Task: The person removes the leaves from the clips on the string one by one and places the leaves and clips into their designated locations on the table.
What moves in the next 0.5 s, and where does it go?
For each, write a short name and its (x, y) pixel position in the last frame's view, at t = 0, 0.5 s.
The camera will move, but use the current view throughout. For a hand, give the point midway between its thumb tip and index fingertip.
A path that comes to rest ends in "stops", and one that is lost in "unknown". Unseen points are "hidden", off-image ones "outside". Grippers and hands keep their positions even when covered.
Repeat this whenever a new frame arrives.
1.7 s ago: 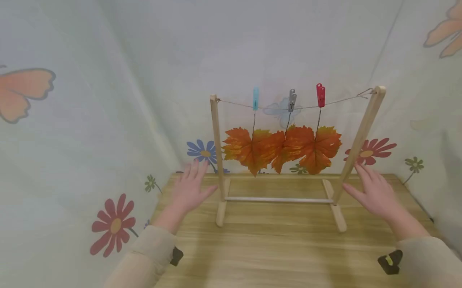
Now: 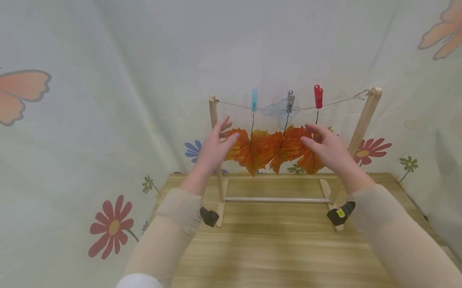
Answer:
left hand: (230, 125) (238, 111)
right hand: (296, 132) (279, 128)

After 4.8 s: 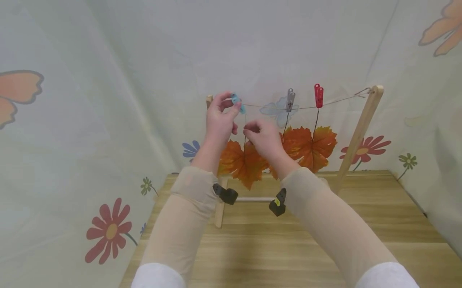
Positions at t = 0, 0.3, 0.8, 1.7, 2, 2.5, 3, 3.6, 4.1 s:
light blue clothespin: (238, 103) (238, 111) (232, 130) (231, 165) (231, 173) (232, 187) (231, 200) (232, 214) (234, 221)
orange maple leaf: (243, 162) (238, 168) (237, 186) (262, 202) (273, 205) (286, 210) (300, 214) (310, 224) (311, 233)
left hand: (233, 98) (231, 106) (226, 128) (225, 160) (226, 168) (224, 184) (223, 196) (224, 209) (227, 217)
right hand: (240, 129) (235, 136) (238, 155) (277, 175) (290, 178) (306, 186) (322, 193) (333, 201) (337, 211)

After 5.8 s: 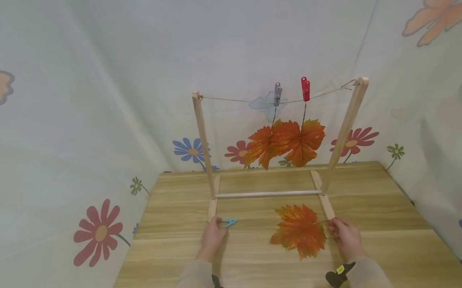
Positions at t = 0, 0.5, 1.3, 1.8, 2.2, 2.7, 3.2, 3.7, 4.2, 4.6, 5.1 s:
left hand: (220, 222) (218, 218) (218, 199) (221, 182) (222, 173) (223, 161) (224, 149) (230, 136) (237, 123) (245, 114) (262, 100)
right hand: (327, 216) (325, 217) (334, 208) (339, 192) (340, 183) (343, 170) (345, 155) (339, 144) (329, 136) (314, 130) (293, 125)

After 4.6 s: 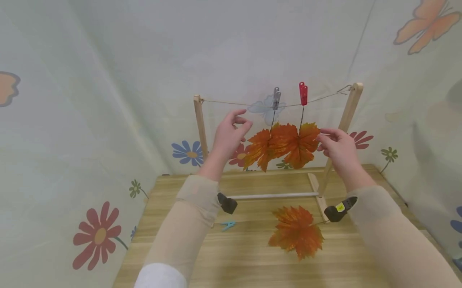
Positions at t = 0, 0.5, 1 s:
left hand: (245, 116) (261, 103) (269, 95)
right hand: (312, 133) (291, 127) (275, 120)

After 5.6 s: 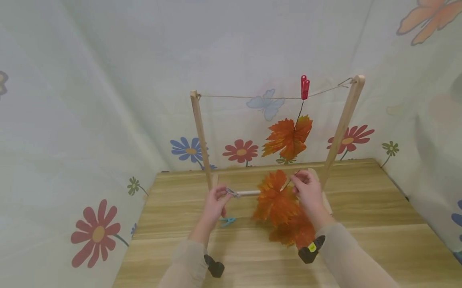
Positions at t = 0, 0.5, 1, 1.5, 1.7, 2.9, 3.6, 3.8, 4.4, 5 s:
gray clothespin: (232, 193) (230, 214) (229, 221) (229, 227) (229, 228) (229, 231) stops
orange maple leaf: (276, 199) (280, 204) (284, 208) (289, 216) (291, 218) (291, 224) stops
left hand: (225, 189) (222, 208) (223, 215) (222, 220) (221, 222) (219, 227) (220, 229) (219, 229) (218, 227) (214, 214)
right hand: (287, 174) (294, 182) (300, 187) (307, 193) (309, 196) (310, 207) (312, 214) (314, 214) (318, 214) (326, 209)

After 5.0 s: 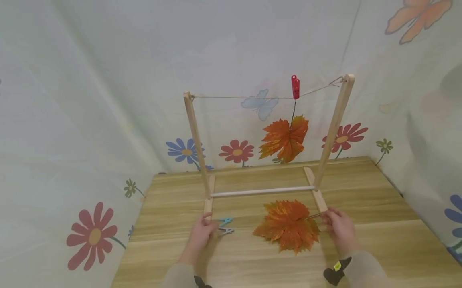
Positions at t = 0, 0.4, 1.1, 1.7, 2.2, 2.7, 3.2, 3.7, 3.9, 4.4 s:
left hand: (211, 215) (215, 197) (221, 182) (225, 164) (230, 154) (232, 143) (238, 130) (250, 115) (254, 109) (260, 95)
right hand: (321, 207) (321, 196) (319, 183) (318, 170) (316, 158) (312, 144) (305, 129) (303, 125) (300, 119) (288, 112)

